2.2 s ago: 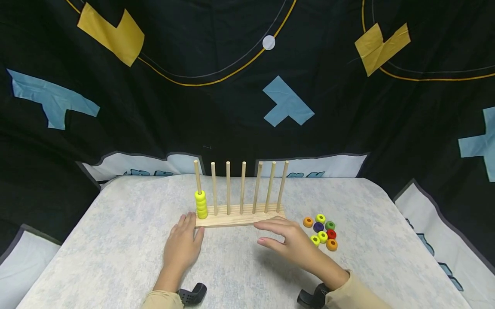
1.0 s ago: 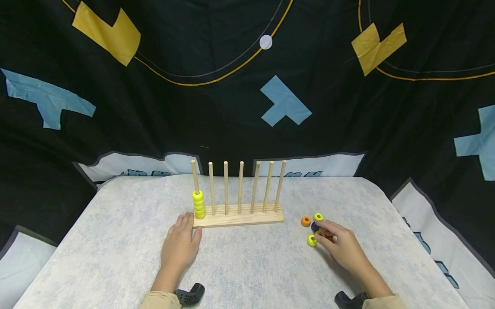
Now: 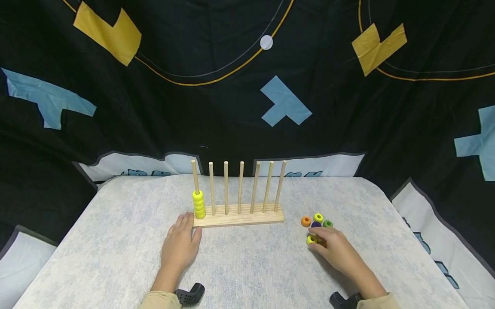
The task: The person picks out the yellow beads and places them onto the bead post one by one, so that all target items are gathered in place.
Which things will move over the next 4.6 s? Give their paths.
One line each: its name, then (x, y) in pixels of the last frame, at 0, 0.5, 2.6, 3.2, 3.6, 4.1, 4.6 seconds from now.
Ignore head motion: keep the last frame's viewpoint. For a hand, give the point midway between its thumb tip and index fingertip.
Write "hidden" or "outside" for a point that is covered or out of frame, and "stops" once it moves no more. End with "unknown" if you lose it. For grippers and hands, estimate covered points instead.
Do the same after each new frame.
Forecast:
yellow bead: (311, 239) (310, 241) (288, 244) (272, 240) (263, 228) (249, 217) (246, 189)
right hand: (301, 236) (301, 239) (278, 243) (263, 239) (253, 228) (240, 216) (239, 190)

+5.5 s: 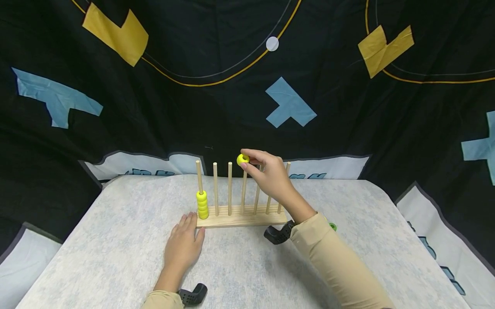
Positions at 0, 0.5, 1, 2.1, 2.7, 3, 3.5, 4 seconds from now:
yellow bead: (243, 160) (234, 156) (224, 154) (199, 158) (201, 190) stops
right hand: (236, 159) (227, 155) (216, 154) (191, 158) (190, 160) (191, 166) (199, 191) (203, 223)

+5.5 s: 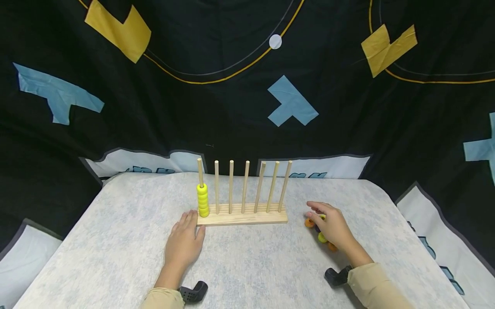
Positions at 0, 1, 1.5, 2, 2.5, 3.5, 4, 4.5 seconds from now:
yellow bead: (323, 217) (321, 219) (321, 219) (321, 217) (319, 214) (279, 224) (259, 222) (247, 211)
right hand: (300, 207) (315, 214) (313, 217) (314, 214) (312, 212) (270, 224) (251, 221) (241, 210)

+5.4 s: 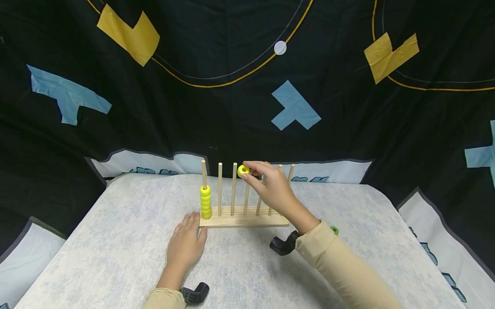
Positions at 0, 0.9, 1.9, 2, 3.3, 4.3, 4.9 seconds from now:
yellow bead: (244, 171) (230, 157) (204, 158) (203, 159) (204, 183) stops
right hand: (237, 170) (223, 156) (198, 157) (198, 158) (214, 199) (249, 221) (296, 224)

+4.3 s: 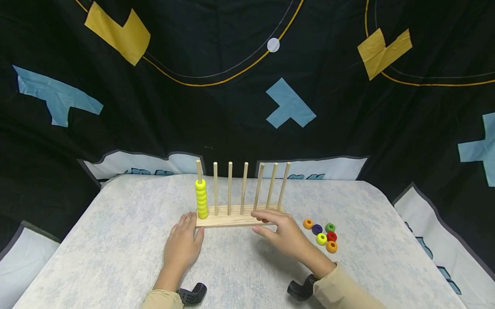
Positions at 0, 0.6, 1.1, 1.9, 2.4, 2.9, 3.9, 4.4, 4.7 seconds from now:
yellow bead: (321, 239) (321, 238) (321, 238) (320, 241) (318, 242) (316, 238) (279, 227) (258, 211) (253, 199)
right hand: (246, 220) (292, 222) (310, 234) (310, 238) (308, 239) (306, 237) (269, 227) (250, 212) (245, 199)

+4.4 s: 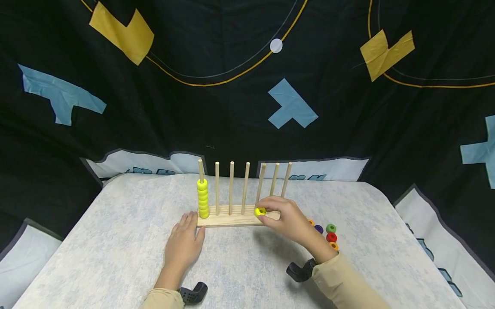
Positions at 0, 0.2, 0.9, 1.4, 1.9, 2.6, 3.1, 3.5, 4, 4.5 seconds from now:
yellow bead: (260, 211) (254, 199) (247, 162) (239, 154) (220, 154) (202, 155) (201, 177) stops
right hand: (251, 211) (246, 199) (239, 161) (231, 153) (212, 153) (195, 157) (193, 160) (193, 167) (202, 197) (219, 212)

